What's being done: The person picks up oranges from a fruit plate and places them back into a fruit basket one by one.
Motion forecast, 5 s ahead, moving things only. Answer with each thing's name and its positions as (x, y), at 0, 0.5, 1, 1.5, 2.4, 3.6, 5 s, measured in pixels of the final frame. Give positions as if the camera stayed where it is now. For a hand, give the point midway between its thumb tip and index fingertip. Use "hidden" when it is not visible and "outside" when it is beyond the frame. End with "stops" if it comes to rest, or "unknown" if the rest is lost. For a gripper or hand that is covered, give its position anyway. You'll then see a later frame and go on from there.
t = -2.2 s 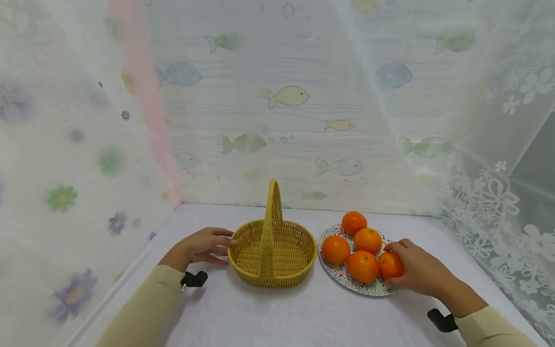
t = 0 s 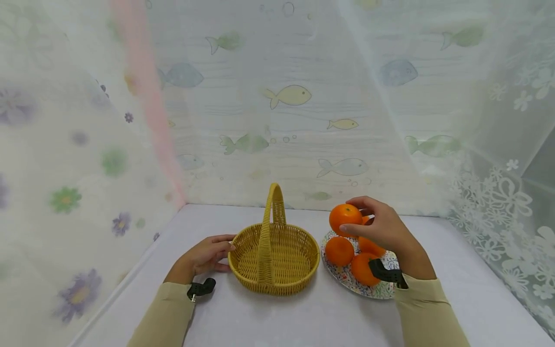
orange: (345, 220) (326, 228) (310, 237) (302, 246) (297, 257) stops
right hand: (340, 215) (322, 225) (306, 234) (298, 244) (292, 253) (298, 246) (346, 221)

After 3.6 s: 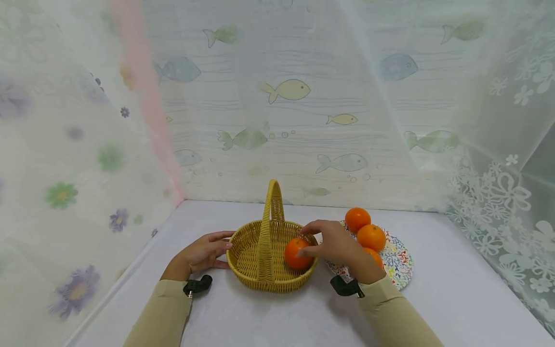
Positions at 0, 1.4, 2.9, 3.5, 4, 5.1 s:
orange: (371, 238) (371, 238) (370, 238) (370, 236) (368, 232) (348, 216)
right hand: (297, 243) (346, 217) (362, 234) (363, 231) (360, 227) (339, 209)

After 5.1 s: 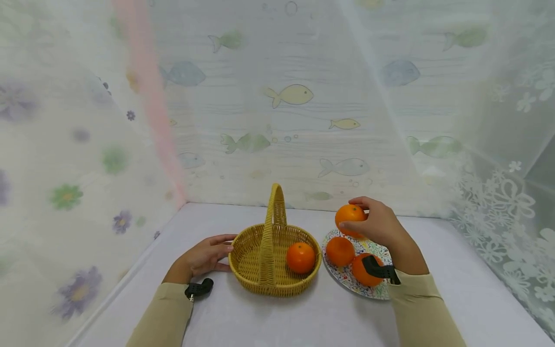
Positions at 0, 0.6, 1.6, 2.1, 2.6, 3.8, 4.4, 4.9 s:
orange: (350, 220) (330, 218) (293, 230) (288, 233) (281, 239) (277, 264) stops
right hand: (341, 213) (322, 214) (286, 225) (280, 229) (272, 236) (265, 267) stops

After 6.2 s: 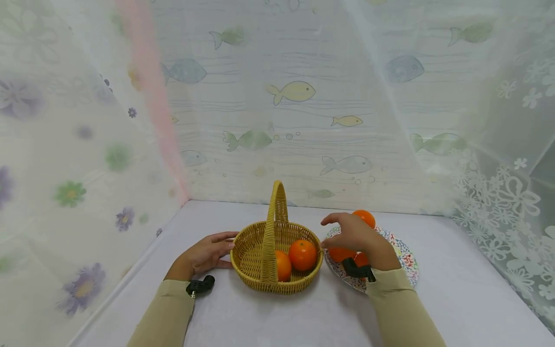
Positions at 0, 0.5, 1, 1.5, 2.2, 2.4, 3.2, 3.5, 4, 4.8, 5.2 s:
orange: (341, 252) (341, 252) (341, 250) (340, 249) (339, 241) (340, 238) (336, 228) (333, 227) (332, 224) (324, 220) (316, 222)
right hand: (318, 236) (332, 243) (334, 249) (334, 248) (333, 239) (333, 235) (328, 226) (326, 224) (321, 222) (314, 219) (305, 220)

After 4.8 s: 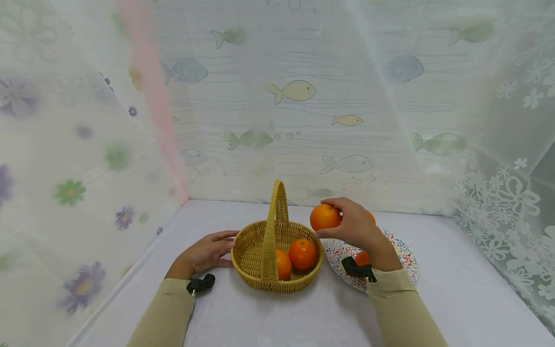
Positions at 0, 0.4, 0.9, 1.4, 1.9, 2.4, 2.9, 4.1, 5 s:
orange: (303, 254) (303, 254) (303, 254) (303, 254) (297, 248) (291, 244) (290, 242) stops
orange: (325, 219) (318, 221) (314, 234) (313, 249) (312, 248) (307, 248) (304, 250) (302, 257) (301, 260)
right hand: (315, 218) (306, 219) (302, 235) (303, 252) (302, 252) (297, 252) (294, 251) (295, 257) (294, 260)

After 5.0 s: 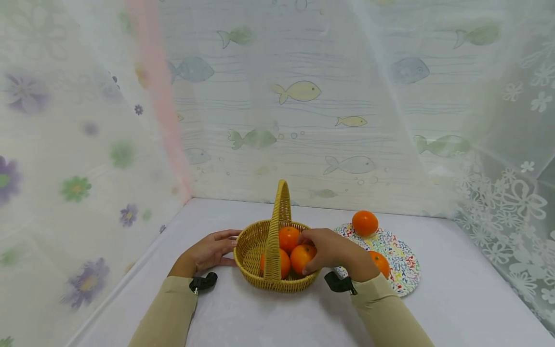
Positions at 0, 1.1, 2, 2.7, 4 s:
orange: (376, 266) (376, 266) (376, 266) (376, 268) (365, 249)
right hand: (297, 259) (306, 247) (351, 251) (365, 265) (355, 246)

